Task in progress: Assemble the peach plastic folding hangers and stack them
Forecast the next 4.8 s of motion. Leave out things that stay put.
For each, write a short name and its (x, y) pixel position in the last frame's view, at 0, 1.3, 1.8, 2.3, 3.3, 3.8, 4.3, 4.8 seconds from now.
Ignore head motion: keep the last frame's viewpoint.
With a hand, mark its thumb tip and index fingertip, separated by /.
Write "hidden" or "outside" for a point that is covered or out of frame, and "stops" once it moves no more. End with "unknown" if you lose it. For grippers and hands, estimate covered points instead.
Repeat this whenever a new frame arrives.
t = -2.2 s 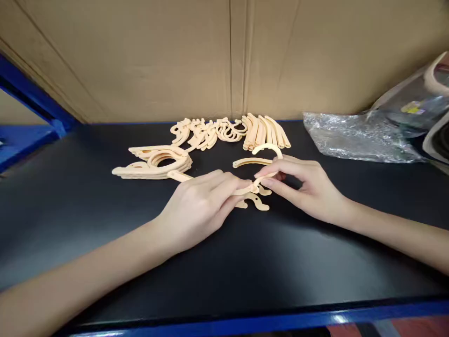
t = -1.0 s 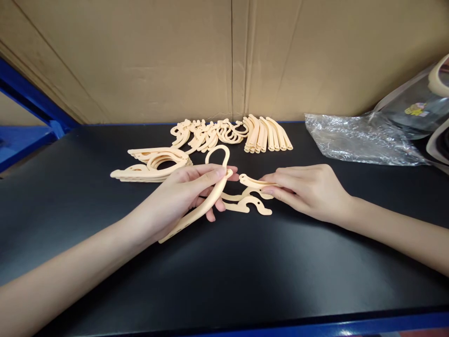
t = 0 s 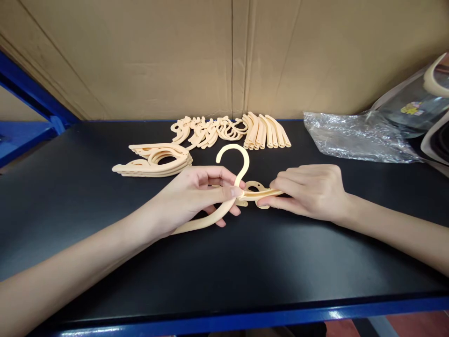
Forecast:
peach hanger body with hook: (228, 202) (238, 188) (244, 189) (265, 183) (265, 174) (263, 174) (260, 177) (259, 178)
curved peach hanger arm: (267, 194) (268, 191) (273, 152) (280, 126) (258, 158) (257, 158) (252, 165) (253, 166)
notched peach hanger end piece: (244, 202) (244, 202) (244, 202) (244, 202) (247, 197) (248, 205) (245, 222) (254, 202)
notched peach hanger end piece: (253, 185) (253, 185) (253, 185) (253, 185) (253, 185) (249, 190) (254, 202) (248, 206)
left hand: (246, 193)/(243, 194) (243, 190)/(243, 195) (247, 198)/(244, 194) (242, 192)/(245, 183) (243, 204)/(247, 200) (242, 214)/(248, 212) (245, 239)/(256, 213) (241, 209)/(257, 201)
right hand: (258, 205)/(282, 194) (256, 202)/(280, 194) (262, 193)/(259, 177) (277, 158)/(281, 161) (276, 165)/(269, 175) (273, 165)/(265, 172) (268, 170)/(260, 175) (258, 185)/(253, 178)

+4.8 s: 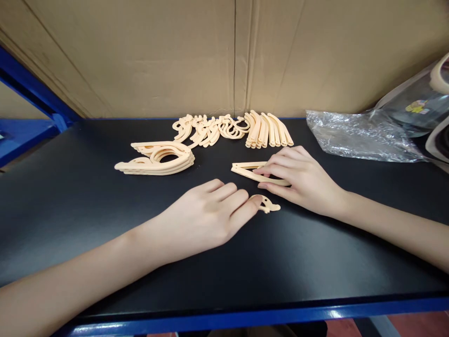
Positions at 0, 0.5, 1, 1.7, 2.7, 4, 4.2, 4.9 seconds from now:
curved peach hanger arm: (255, 165) (256, 163) (253, 165) (263, 143) (263, 145) (260, 148) stops
notched peach hanger end piece: (257, 200) (225, 169) (223, 166) (218, 170) (229, 189) hidden hidden hidden
left hand: (244, 208)/(259, 200) (229, 175)/(223, 170) (225, 171)/(224, 168) (241, 190)/(215, 177) (246, 197)/(221, 195) (244, 197)/(219, 196) (243, 195)/(217, 195) (240, 194)/(219, 195)
right hand: (261, 184)/(255, 177) (271, 182)/(258, 176) (268, 183)/(253, 179) (266, 184)/(260, 179) (267, 186)/(258, 182) stops

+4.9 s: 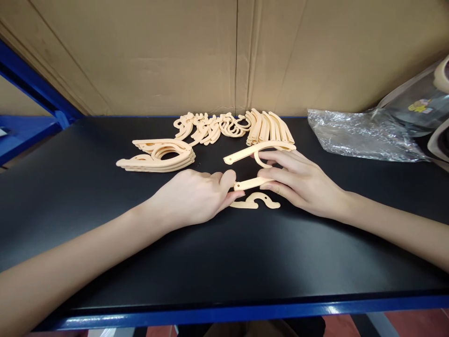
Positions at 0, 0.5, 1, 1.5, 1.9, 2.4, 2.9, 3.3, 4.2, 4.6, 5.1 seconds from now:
peach hanger body with hook: (258, 181) (258, 182) (258, 182) (259, 181) (257, 183) (257, 183) (256, 183) (262, 179) (262, 184) (253, 193) (253, 184)
curved peach hanger arm: (259, 147) (259, 146) (259, 148) (261, 147) (259, 148) (260, 148) (258, 149) (258, 143) (266, 128) (264, 121) (282, 137)
notched peach hanger end piece: hidden hidden hidden (230, 186) (233, 186) (213, 182) (189, 176) (169, 171) (197, 148) (206, 145) (212, 151)
left hand: (240, 191)/(220, 192) (239, 192)/(220, 191) (239, 193)/(219, 192) (239, 191)/(221, 192) (238, 191)/(224, 194) (241, 193)/(222, 196) (240, 191)/(222, 193) (229, 188)/(225, 190) (244, 193)/(238, 188) (235, 199)/(230, 202) (224, 188)/(221, 192)
right hand: (266, 185)/(261, 181) (264, 185)/(260, 183) (265, 186)/(260, 182) (265, 184)/(260, 182) (267, 187)/(258, 181) (266, 186)/(257, 181) (265, 186)/(258, 183) (264, 187)/(253, 171) (261, 190)/(259, 180) (263, 191)/(256, 184) (265, 177)/(264, 173)

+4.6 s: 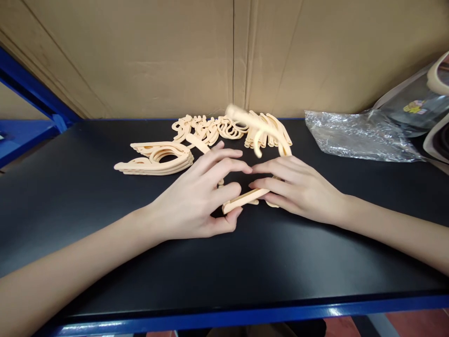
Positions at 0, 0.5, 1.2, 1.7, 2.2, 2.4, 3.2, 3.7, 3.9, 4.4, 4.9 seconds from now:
peach hanger body with hook: (251, 196) (251, 187) (256, 184) (259, 182) (260, 185) (259, 187) (253, 182) (250, 181) (251, 181) (242, 181) (238, 181)
curved peach hanger arm: (261, 124) (279, 140) (303, 159) (306, 158) (304, 158) (300, 159) (288, 163) (276, 176) (276, 177) (269, 180) (264, 182)
notched peach hanger end piece: (203, 149) (210, 155) hidden hidden (230, 177) (240, 173) (228, 166) (221, 162) (217, 160) (222, 148) (226, 148)
left hand: (233, 202)/(228, 206) (222, 192)/(220, 195) (231, 183)/(223, 179) (230, 177)/(224, 174) (228, 183)/(233, 172) (233, 192)/(236, 173) (228, 184)/(236, 175) (222, 176)/(231, 175) (227, 180)/(232, 178) (231, 183)/(231, 167) (232, 184)/(237, 168)
right hand: (261, 194)/(254, 187) (263, 180)/(262, 176) (264, 186)/(266, 186) (257, 189)/(268, 178) (262, 186)/(262, 167) (260, 193)/(258, 174) (262, 185)/(258, 174) (261, 184)/(261, 175) (261, 185)/(259, 177) (260, 188)/(251, 177) (260, 193)/(248, 185)

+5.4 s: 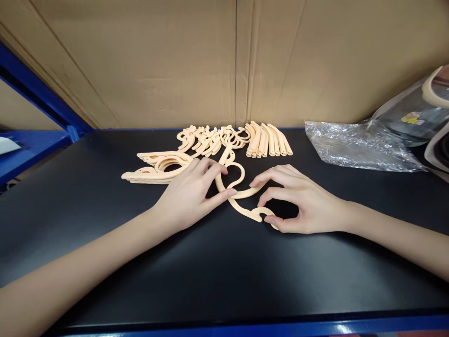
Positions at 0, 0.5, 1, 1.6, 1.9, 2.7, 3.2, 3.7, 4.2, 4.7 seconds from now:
peach hanger body with hook: (224, 186) (228, 184) (237, 176) (234, 181) (232, 180) (229, 185) (229, 185) (229, 179) (223, 181) (228, 181)
curved peach hanger arm: (251, 191) (251, 190) (253, 186) (247, 193) (247, 194) (243, 202) (238, 208) (259, 205) (261, 205) (265, 207)
notched peach hanger end piece: (228, 156) (241, 162) (240, 163) (237, 166) (236, 167) (231, 174) (232, 176) (238, 177) (237, 177) (243, 178)
notched peach hanger end piece: (255, 213) (268, 222) (289, 208) (312, 218) (312, 218) (276, 191) (273, 190) (270, 192) (281, 200) (285, 199)
left hand: (236, 191)/(226, 177) (231, 191)/(232, 180) (233, 198)/(246, 194) (239, 211)/(248, 192) (240, 215)/(248, 195) (243, 215)/(251, 198) (245, 215)/(253, 194) (257, 211)/(253, 212) (265, 213)/(258, 213) (268, 217)/(267, 210)
right hand: (267, 217)/(264, 213) (272, 211)/(261, 221) (275, 199)/(288, 216) (272, 188)/(285, 188) (276, 192)/(307, 193) (269, 191)/(268, 191) (269, 186)/(264, 183) (272, 194)/(266, 197) (267, 204)/(265, 199) (269, 203)/(262, 197)

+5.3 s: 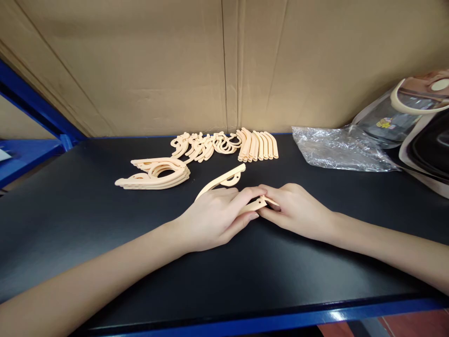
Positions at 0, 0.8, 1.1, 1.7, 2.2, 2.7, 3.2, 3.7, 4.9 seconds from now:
peach hanger body with hook: (217, 183) (215, 186) (214, 187) (209, 188) (207, 187) (201, 184) (227, 196) (222, 191) (234, 195)
curved peach hanger arm: (250, 207) (251, 208) (250, 209) (244, 211) (246, 210) (243, 211) (241, 206) (238, 217) (242, 210)
notched peach hanger end piece: (232, 179) (232, 180) (232, 181) (226, 178) (224, 176) (213, 171) hidden hidden (226, 178)
notched peach hanger end piece: (272, 202) (268, 208) (267, 209) (266, 211) (266, 212) (268, 213) (269, 202) (249, 192) hidden
left hand: (253, 213)/(262, 197) (255, 214)/(253, 211) (255, 214)/(255, 210) (256, 215)/(258, 213) (254, 216)/(255, 212) (254, 214)/(247, 213) (229, 193)/(237, 189) (224, 186)/(228, 183) (221, 186)/(238, 177)
right hand: (258, 206)/(258, 205) (260, 204)/(246, 183) (268, 197)/(246, 179) (272, 199)/(239, 190) (269, 202)/(244, 183) (257, 213)/(239, 183) (263, 203)/(258, 203) (265, 210)/(256, 216) (263, 200)/(250, 199)

